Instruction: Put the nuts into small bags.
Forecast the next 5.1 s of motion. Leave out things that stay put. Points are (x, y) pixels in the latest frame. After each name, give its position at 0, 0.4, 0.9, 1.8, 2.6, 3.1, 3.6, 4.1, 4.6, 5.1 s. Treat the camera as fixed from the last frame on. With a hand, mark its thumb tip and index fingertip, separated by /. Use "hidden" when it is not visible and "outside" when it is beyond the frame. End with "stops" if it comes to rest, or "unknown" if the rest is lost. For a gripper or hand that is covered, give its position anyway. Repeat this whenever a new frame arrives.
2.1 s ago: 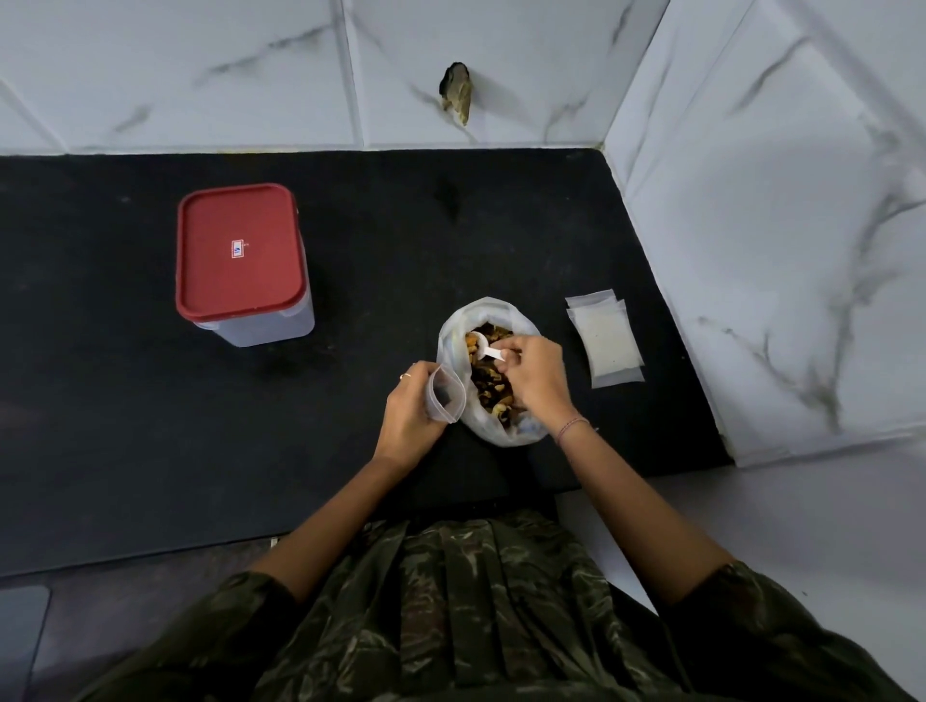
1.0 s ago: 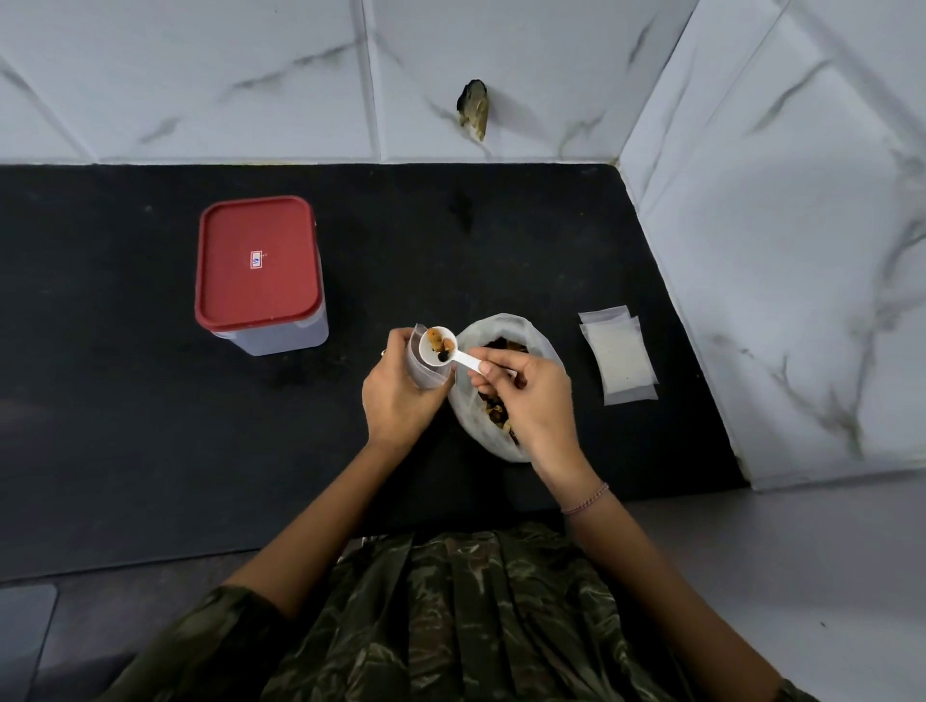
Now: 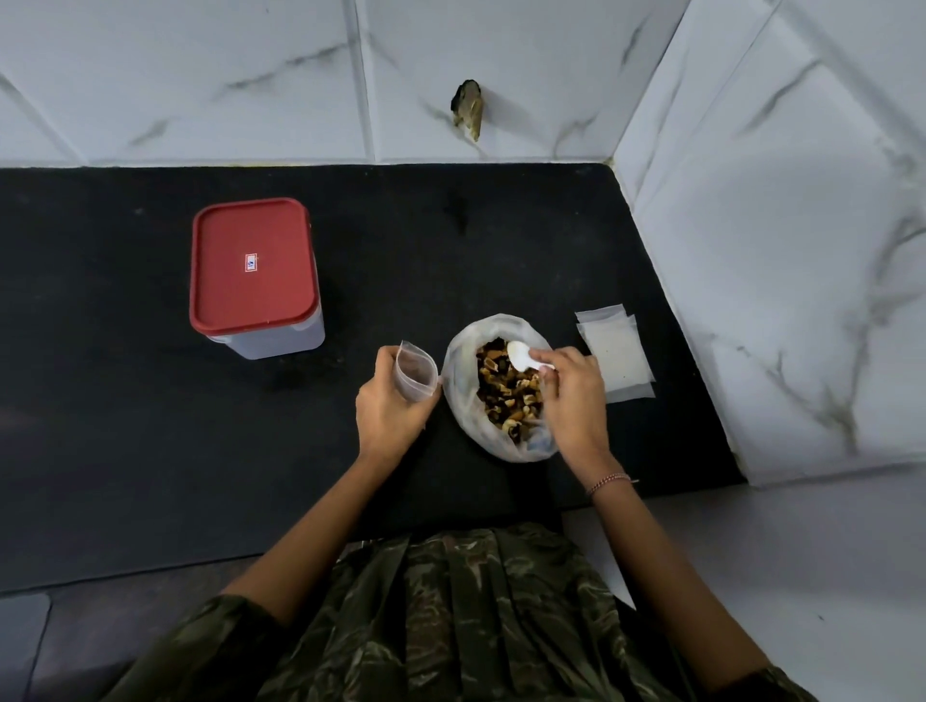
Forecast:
white plastic measuring spoon: (531, 360) (514, 354) (511, 370) (499, 369) (515, 376) (503, 379) (502, 369) (508, 354) (506, 354) (515, 349)
small clear zip bag: (415, 373) (431, 390) (447, 393) stops
left hand: (443, 379)/(415, 357) (456, 399)/(434, 377) (460, 401)/(442, 387) (464, 403)/(448, 395) stops
right hand: (544, 370)/(533, 347) (515, 381)/(513, 355) (535, 365)/(514, 371) (515, 381)/(497, 387) (531, 393)/(515, 378) (503, 377)/(505, 363) (512, 383)/(500, 372) (510, 360)/(507, 347) (506, 350)/(507, 338) (513, 338)/(516, 336)

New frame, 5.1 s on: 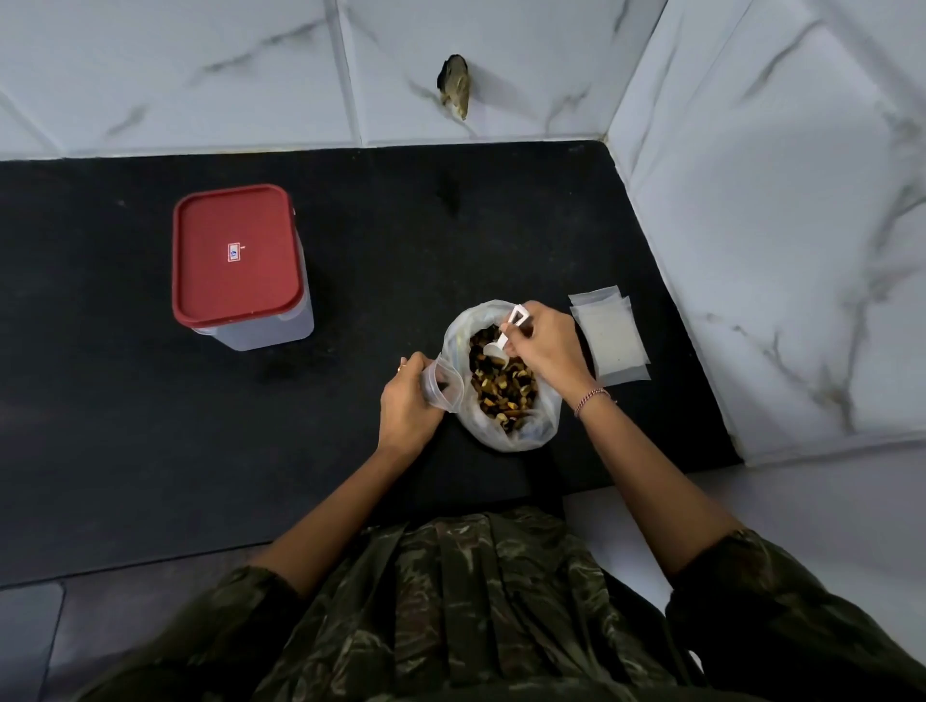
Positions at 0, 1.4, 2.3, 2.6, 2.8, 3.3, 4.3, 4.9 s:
white plastic measuring spoon: (506, 334) (522, 320) (430, 361) (475, 326) (511, 336) (499, 382) (507, 344) (523, 351)
small clear zip bag: (443, 385) (426, 368) (413, 351) (418, 347) (414, 352) (415, 361) (441, 380) (435, 376)
left hand: (451, 390)/(438, 385) (461, 373)/(427, 355) (450, 355)/(415, 336) (452, 349)/(413, 330) (447, 355)/(410, 335) (445, 365)/(413, 342) (459, 388)/(441, 369) (459, 385)/(432, 364)
right hand: (505, 323)/(507, 321) (540, 312)/(537, 313) (448, 371)/(438, 361) (492, 329)/(496, 323) (526, 331)/(531, 324) (507, 387)/(504, 375) (513, 332)/(518, 326) (536, 346)/(536, 346)

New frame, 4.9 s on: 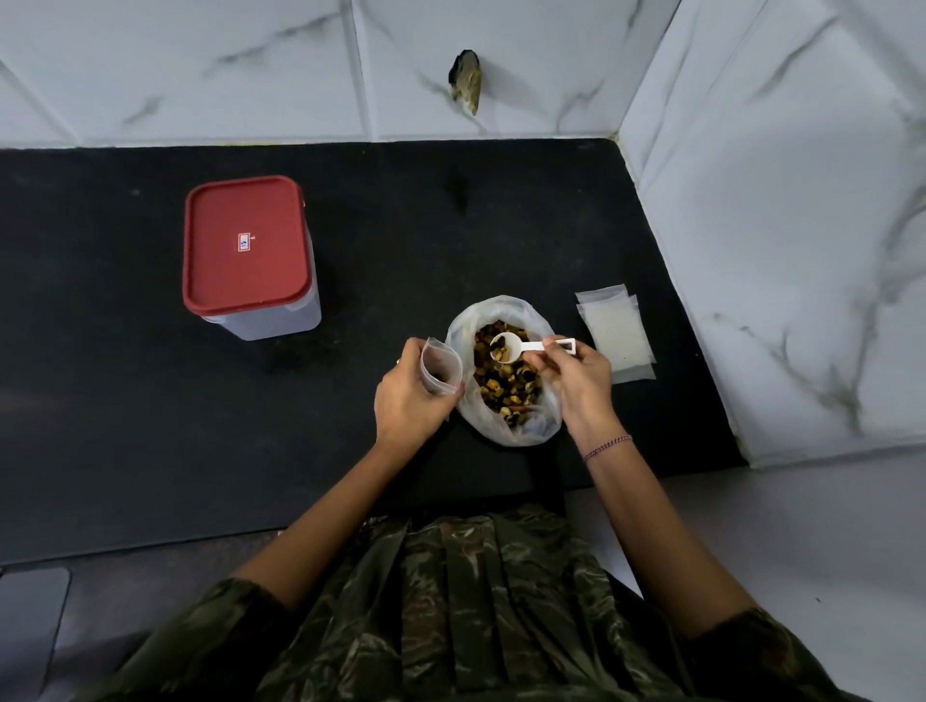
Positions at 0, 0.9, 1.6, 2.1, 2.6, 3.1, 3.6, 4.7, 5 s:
white plastic measuring spoon: (528, 346) (450, 336) (435, 344) (418, 394) (419, 397) (415, 389) stops
small clear zip bag: (440, 369) (422, 342) (404, 339) (357, 353) (355, 357) (354, 345) (343, 335) (394, 289) (388, 272)
left hand: (464, 379)/(437, 357) (456, 344)/(418, 328) (437, 344)/(401, 326) (383, 360)/(352, 342) (388, 361)/(347, 336) (408, 352)/(347, 325) (360, 317)/(335, 319) (369, 273)/(383, 289) (360, 256)/(369, 277)
right hand: (542, 342)/(542, 342) (457, 338)/(460, 333) (447, 374)/(450, 344) (430, 412)/(427, 395) (430, 410)/(429, 397) (382, 381)/(387, 349) (366, 374)/(369, 352) (416, 274)/(403, 297) (421, 251)/(413, 280)

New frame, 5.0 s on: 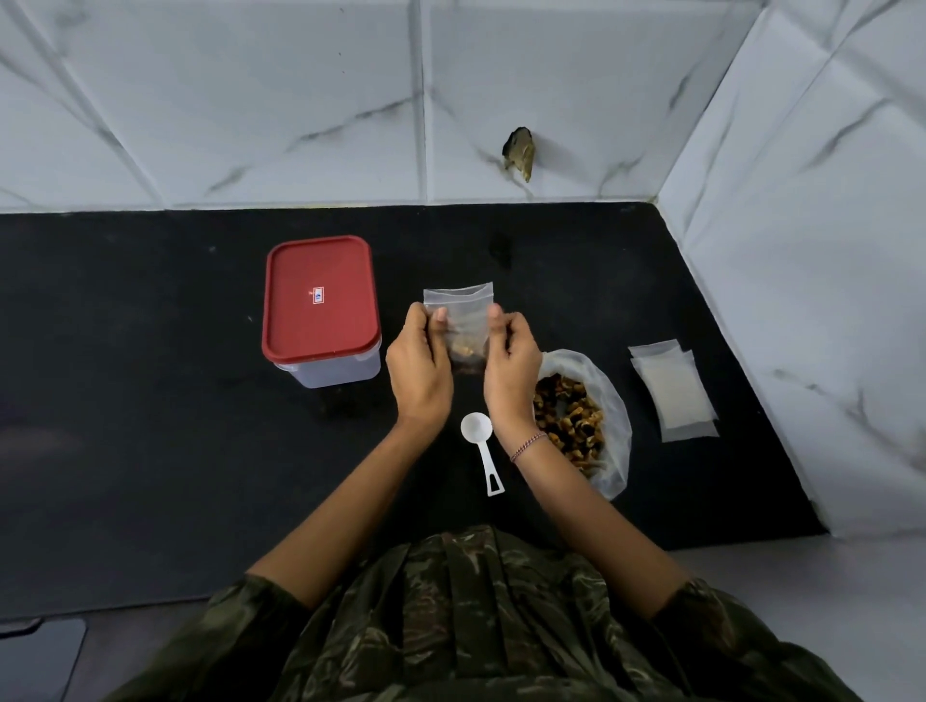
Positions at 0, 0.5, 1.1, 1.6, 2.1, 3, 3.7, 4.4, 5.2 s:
small clear zip bag: (462, 326) (482, 324) (470, 315) (465, 312) (474, 280) (450, 289) (445, 290) (440, 286) (447, 290)
left hand: (437, 310)/(443, 330) (442, 299)/(449, 303) (450, 292)/(452, 292) (428, 286)/(444, 298) (454, 276)/(451, 282) (426, 295)/(416, 284) (439, 311)/(431, 278) (484, 291)/(464, 262) (651, 355)/(659, 357)
right hand: (494, 306)/(485, 333) (482, 302)/(479, 299) (470, 292)/(462, 293) (490, 285)/(466, 282) (473, 278)/(470, 285) (471, 296)/(469, 283) (466, 305)/(457, 274) (495, 296)/(496, 258) (666, 362)/(681, 333)

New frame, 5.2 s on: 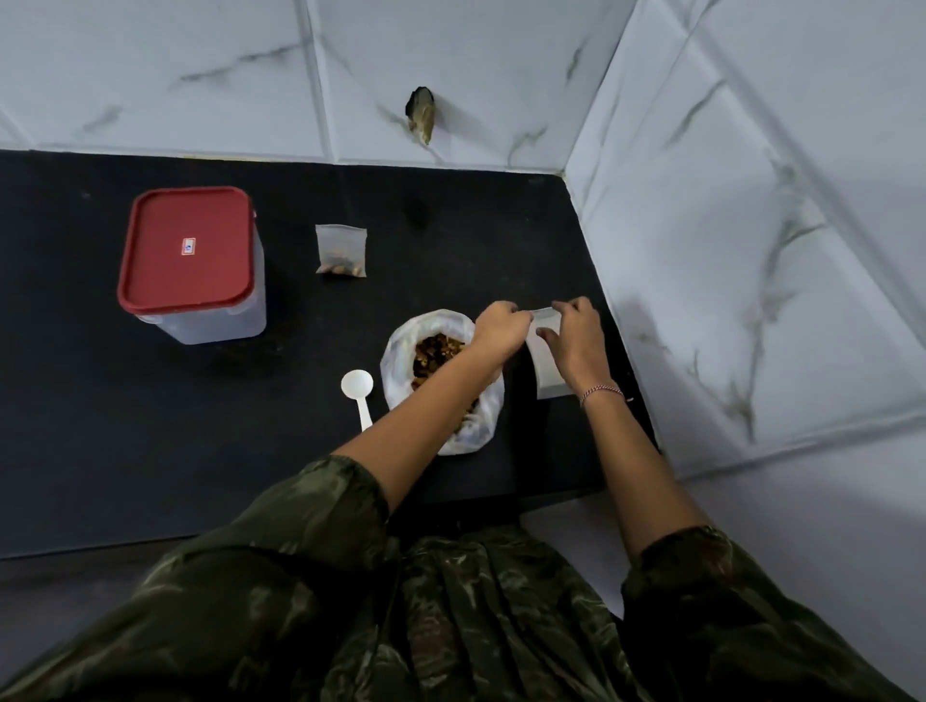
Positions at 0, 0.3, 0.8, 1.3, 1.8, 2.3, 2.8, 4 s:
small clear zip bag: (548, 349) (553, 349) (558, 348) (542, 304) (459, 288) (408, 293) (382, 287) (340, 284)
left hand: (523, 316)/(531, 318) (545, 338)/(539, 342) (554, 334)/(554, 346) (509, 305)/(508, 294) (424, 273)/(427, 268) (380, 282)/(387, 278) (403, 329)/(362, 265) (363, 303)/(334, 278)
right hand: (541, 324)/(558, 297) (558, 351)/(570, 340) (574, 343)/(585, 321) (548, 305)/(570, 289) (459, 295)/(483, 267) (423, 286)/(433, 276) (395, 276)/(401, 277) (389, 259)/(385, 249)

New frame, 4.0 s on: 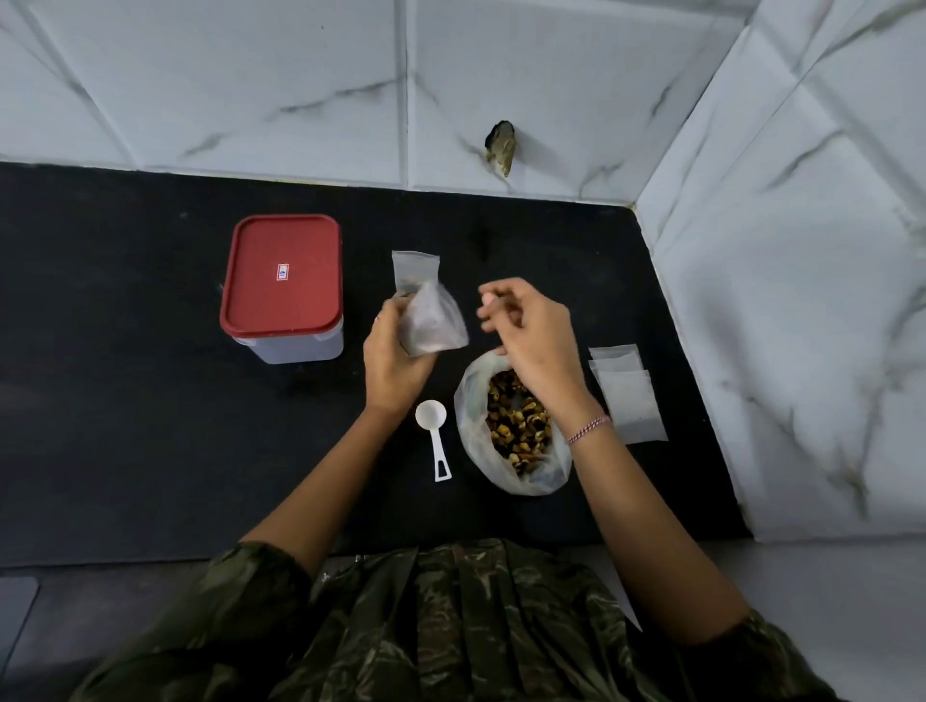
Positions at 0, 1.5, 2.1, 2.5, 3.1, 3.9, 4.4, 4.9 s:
white plastic measuring spoon: (435, 436) (543, 397) (522, 405) (524, 390) (511, 404) (521, 418) (526, 413) (550, 405)
small clear zip bag: (431, 320) (421, 403) (447, 428) (449, 430) (458, 432) (464, 434) stops
left hand: (447, 337)/(421, 312) (439, 417)/(433, 383) (469, 439)/(462, 409) (472, 436)/(462, 417) (482, 436)/(470, 420) (482, 436)/(469, 419) (486, 427)/(473, 414) (483, 434)/(467, 419)
right hand: (486, 300)/(481, 289) (551, 397)/(545, 378) (538, 421)/(520, 391) (535, 399)/(524, 377) (521, 402)/(513, 390) (536, 408)/(527, 416) (537, 405)/(531, 401) (568, 412)/(558, 403)

